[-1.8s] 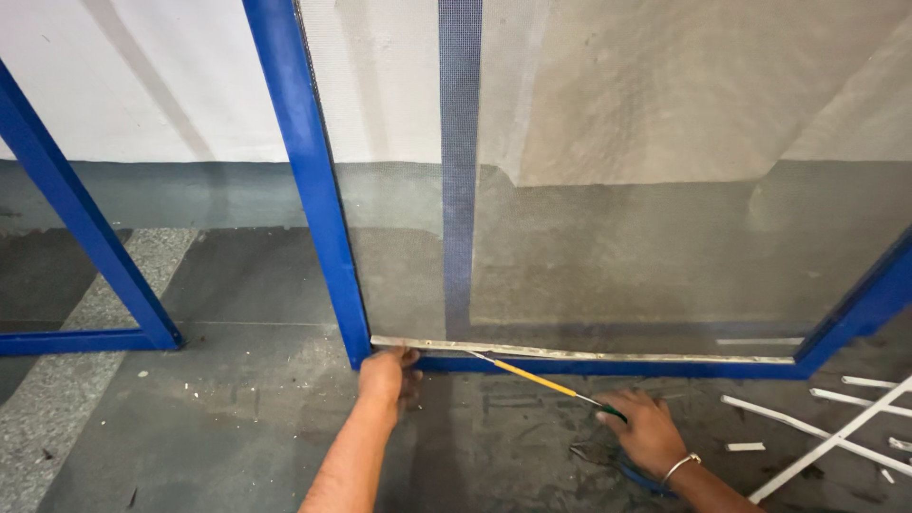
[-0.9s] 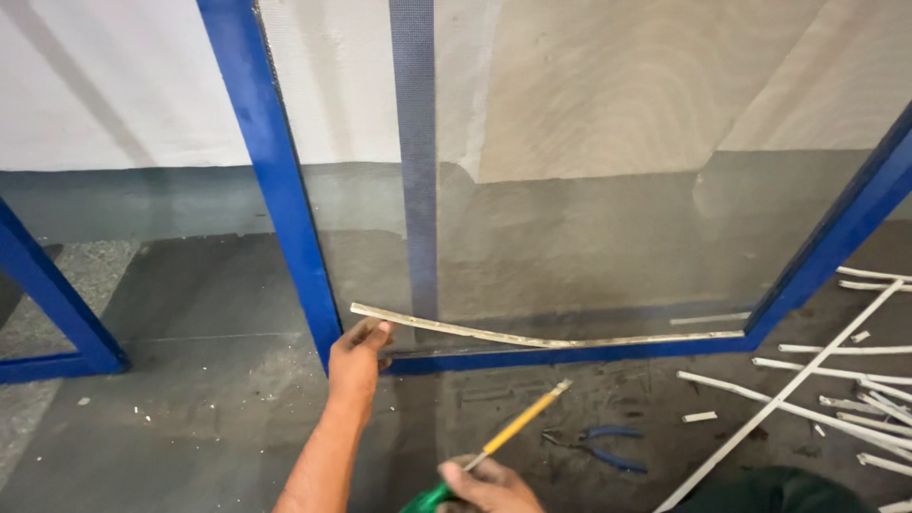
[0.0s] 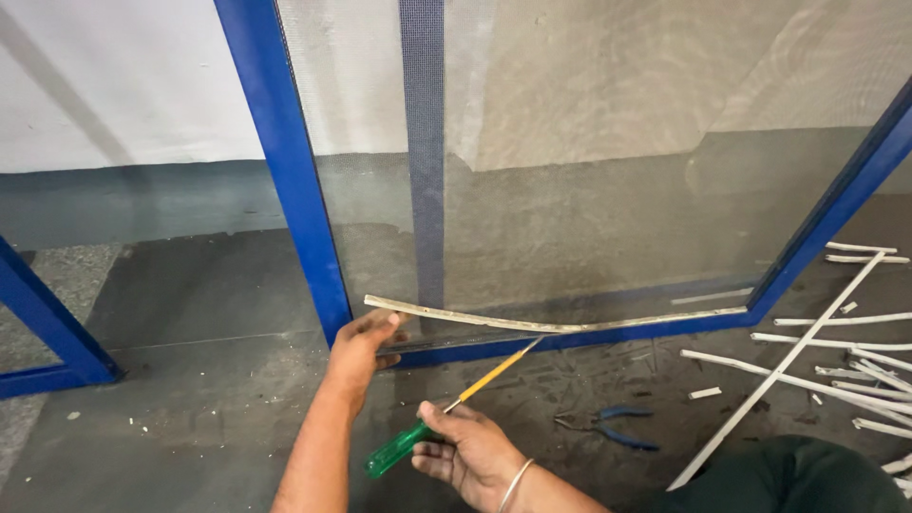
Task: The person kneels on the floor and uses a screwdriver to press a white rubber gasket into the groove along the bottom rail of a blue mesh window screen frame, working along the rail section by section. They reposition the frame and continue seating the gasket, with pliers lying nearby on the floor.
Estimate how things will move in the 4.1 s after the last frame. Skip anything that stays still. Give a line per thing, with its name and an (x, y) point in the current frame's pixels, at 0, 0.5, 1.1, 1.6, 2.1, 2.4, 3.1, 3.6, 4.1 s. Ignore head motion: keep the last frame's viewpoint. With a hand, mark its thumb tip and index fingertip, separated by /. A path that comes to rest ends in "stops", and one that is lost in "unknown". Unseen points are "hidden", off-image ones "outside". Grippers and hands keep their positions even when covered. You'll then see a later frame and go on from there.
screwdriver with green handle and yellow shaft: (456, 403) (457, 400) (459, 351) (423, 366) (469, 377) (464, 357) (291, 396) (286, 378) (272, 378)
blue mesh window screen frame: (567, 174) (567, 174) (567, 174) (579, 160) (453, 170) (360, 172) (483, 171) (501, 176) (498, 182)
white gasket strip: (463, 316) (457, 317) (423, 323) stops
left hand: (394, 318)/(403, 312) (391, 318)/(400, 313) (390, 355)/(388, 340) (357, 368)/(359, 361) (415, 388)/(404, 388) (402, 343)/(396, 351) (171, 394)/(201, 392) (171, 384)/(192, 380) (153, 375)/(168, 382)
right hand: (429, 406)/(427, 416) (436, 394)/(435, 410) (470, 352)/(465, 368) (748, 317)/(771, 296) (664, 327)/(680, 294) (614, 319)/(623, 289) (663, 293)/(703, 277) (694, 301)/(725, 296) (698, 303)/(733, 294)

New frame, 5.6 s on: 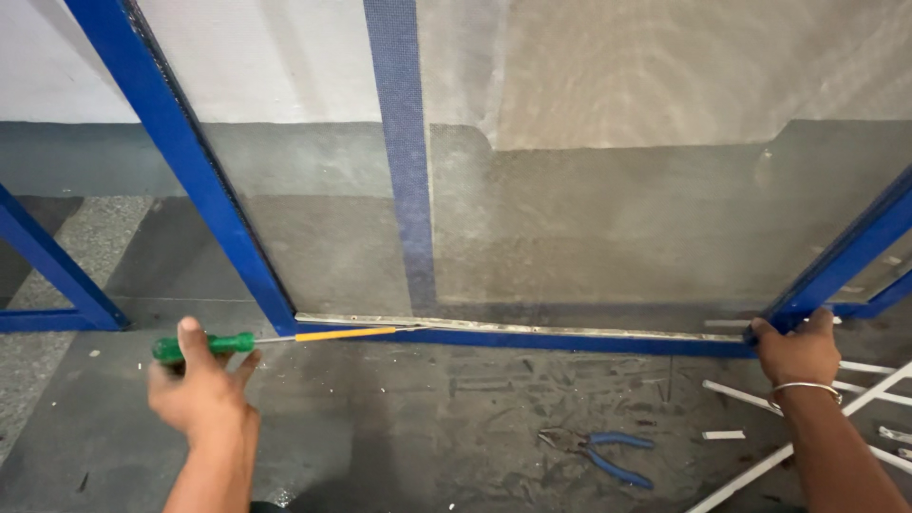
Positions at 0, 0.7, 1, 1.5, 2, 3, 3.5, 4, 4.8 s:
screwdriver with green handle and yellow shaft: (291, 338) (332, 326) (350, 328) (352, 331) (349, 333) (334, 328) (295, 324) (324, 350) (341, 328)
blue mesh window screen frame: (527, 164) (515, 159) (509, 159) (506, 159) (505, 165) (500, 155) (500, 161) (499, 162) (507, 151)
left hand: (190, 324)/(198, 340) (258, 311)/(269, 319) (282, 309)/(291, 323) (283, 315)/(293, 328) (276, 314)/(285, 322) (246, 315)/(255, 321) (208, 307)/(206, 326) (257, 341)/(234, 370) (272, 312)/(279, 326)
right hand: (753, 325)/(796, 322) (738, 320)/(780, 317) (731, 323)/(773, 320) (733, 325)/(776, 322) (730, 327)/(772, 328) (722, 312)/(769, 306) (720, 313)/(767, 311) (726, 318)/(773, 313) (726, 317)/(774, 311)

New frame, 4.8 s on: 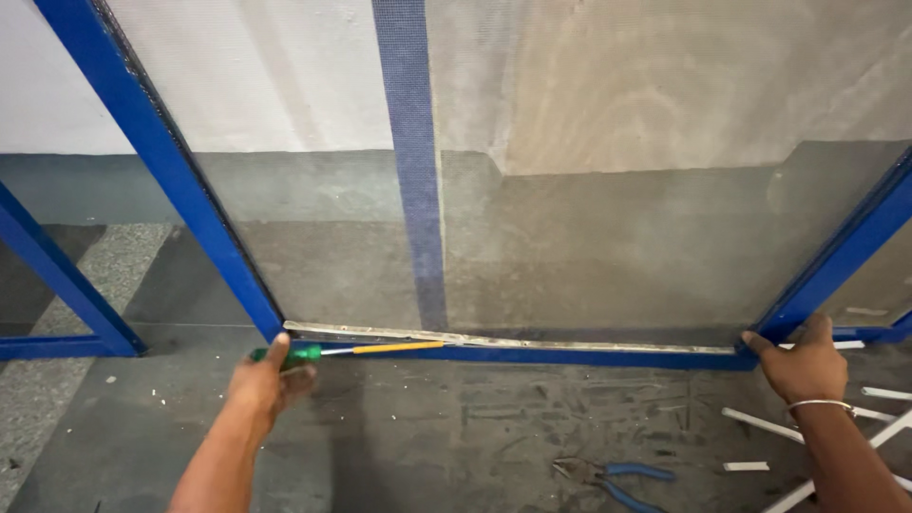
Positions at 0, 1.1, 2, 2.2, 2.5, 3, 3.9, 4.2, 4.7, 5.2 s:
screwdriver with green handle and yellow shaft: (352, 351) (385, 327) (394, 303) (367, 347) (429, 288) (593, 408) (349, 330) (332, 343) (342, 346) (354, 352)
blue mesh window screen frame: (516, 174) (501, 179) (489, 178) (490, 178) (487, 175) (475, 164) (475, 164) (469, 174) (467, 177) (484, 191)
white gasket strip: (399, 333) (386, 318) (382, 285) (364, 316) (437, 275) (567, 393) (879, 402) (907, 443) stops
left hand: (284, 335)/(291, 349) (310, 304)/(323, 319) (330, 273)/(335, 277) (296, 319)/(308, 327) (418, 275)/(412, 257) (654, 459)/(671, 442) (285, 325)/(288, 320) (265, 332)/(270, 336) (274, 345)/(285, 344) (293, 344)/(298, 347)
right hand: (745, 337)/(795, 331) (746, 345)/(802, 335) (726, 342)/(778, 336) (723, 342)/(774, 339) (720, 340)/(772, 337) (752, 331)/(761, 324) (848, 365)/outside (677, 344)/(752, 333) (689, 341)/(727, 332) (701, 347)/(748, 341)

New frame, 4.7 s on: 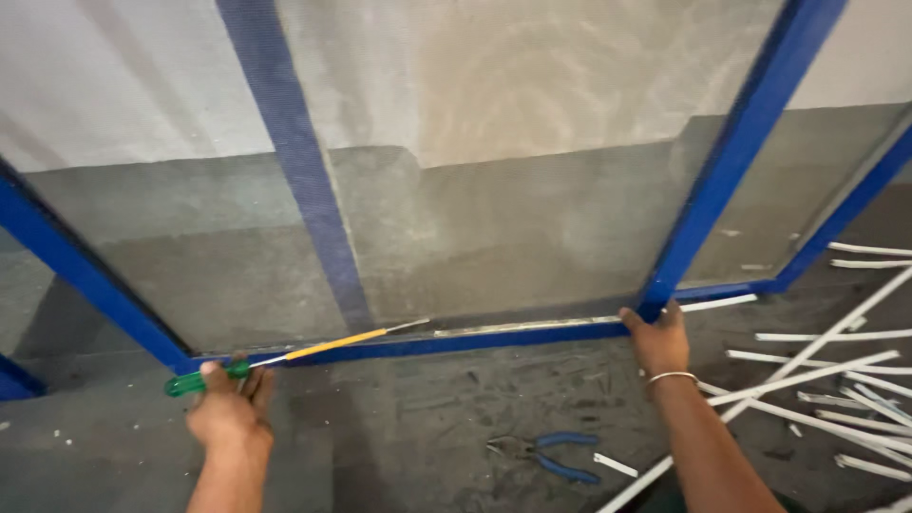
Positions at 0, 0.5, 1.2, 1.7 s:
screwdriver with green handle and yellow shaft: (285, 356) (298, 361) (320, 334) (328, 349)
blue mesh window screen frame: (392, 171) (410, 184) (415, 177) (414, 175)
left hand: (208, 364)/(221, 361) (229, 361)/(236, 363) (260, 324)/(261, 333) (271, 341)/(269, 353)
right hand: (622, 310)/(656, 298) (632, 314)/(673, 304) (631, 321)/(680, 311) (629, 322)/(684, 312)

